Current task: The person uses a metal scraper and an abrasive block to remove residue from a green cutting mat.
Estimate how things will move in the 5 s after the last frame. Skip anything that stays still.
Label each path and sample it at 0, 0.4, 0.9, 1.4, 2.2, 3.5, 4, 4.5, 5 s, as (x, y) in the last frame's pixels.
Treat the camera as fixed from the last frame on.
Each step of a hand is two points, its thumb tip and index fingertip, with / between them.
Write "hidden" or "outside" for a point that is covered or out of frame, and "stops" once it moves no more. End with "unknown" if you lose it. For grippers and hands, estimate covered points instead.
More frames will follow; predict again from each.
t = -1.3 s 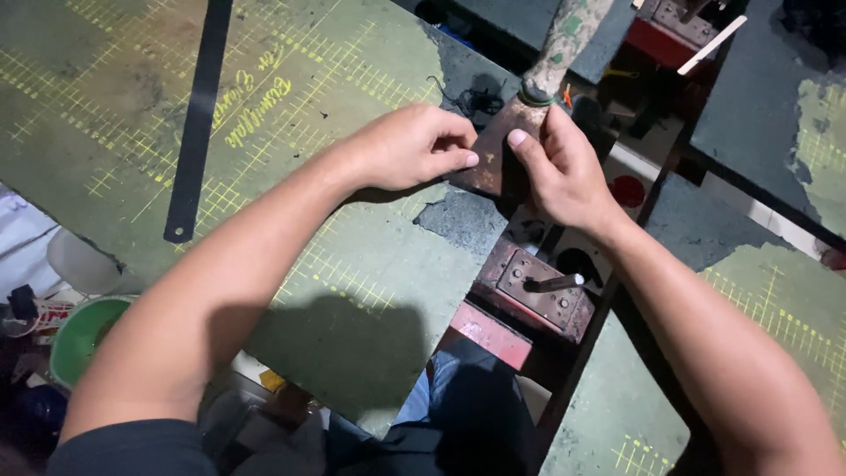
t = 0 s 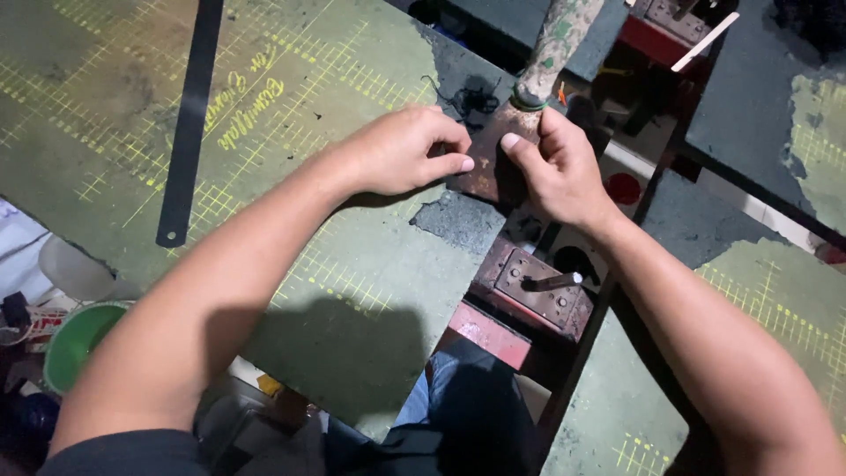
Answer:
metal scraper with mottled green handle: (529, 100) (519, 100) (514, 103) (512, 106) (513, 110) (503, 99) (494, 97) (495, 96) (496, 104)
left hand: (464, 159)/(459, 170) (464, 167)/(458, 177) (458, 169)/(451, 179) (456, 171)/(446, 181) (458, 169)/(449, 179) (460, 173)/(449, 167) stops
right hand: (508, 135)/(514, 145) (501, 137)/(504, 142) (495, 142)/(502, 147) (488, 141)/(498, 150) (496, 146)/(508, 154) (477, 132)/(485, 139) (468, 131)/(479, 138) (470, 131)/(479, 134) (473, 138)/(484, 146)

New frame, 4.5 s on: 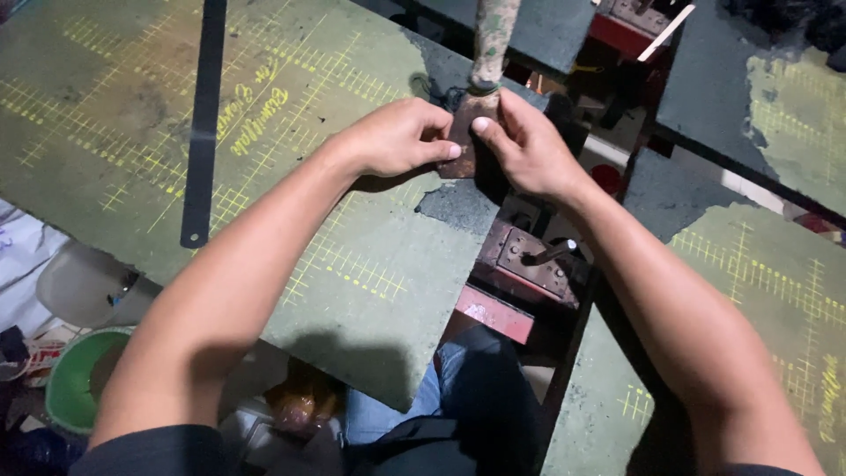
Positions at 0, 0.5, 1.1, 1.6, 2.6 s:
left hand: (454, 154)/(443, 155) (455, 159)/(443, 159) (462, 155)/(450, 158) (459, 133)/(460, 123) (447, 152)/(435, 152)
right hand: (465, 117)/(472, 120) (467, 123)/(477, 130) (475, 122)/(483, 127) (486, 125)/(477, 123) (464, 131)/(461, 139)

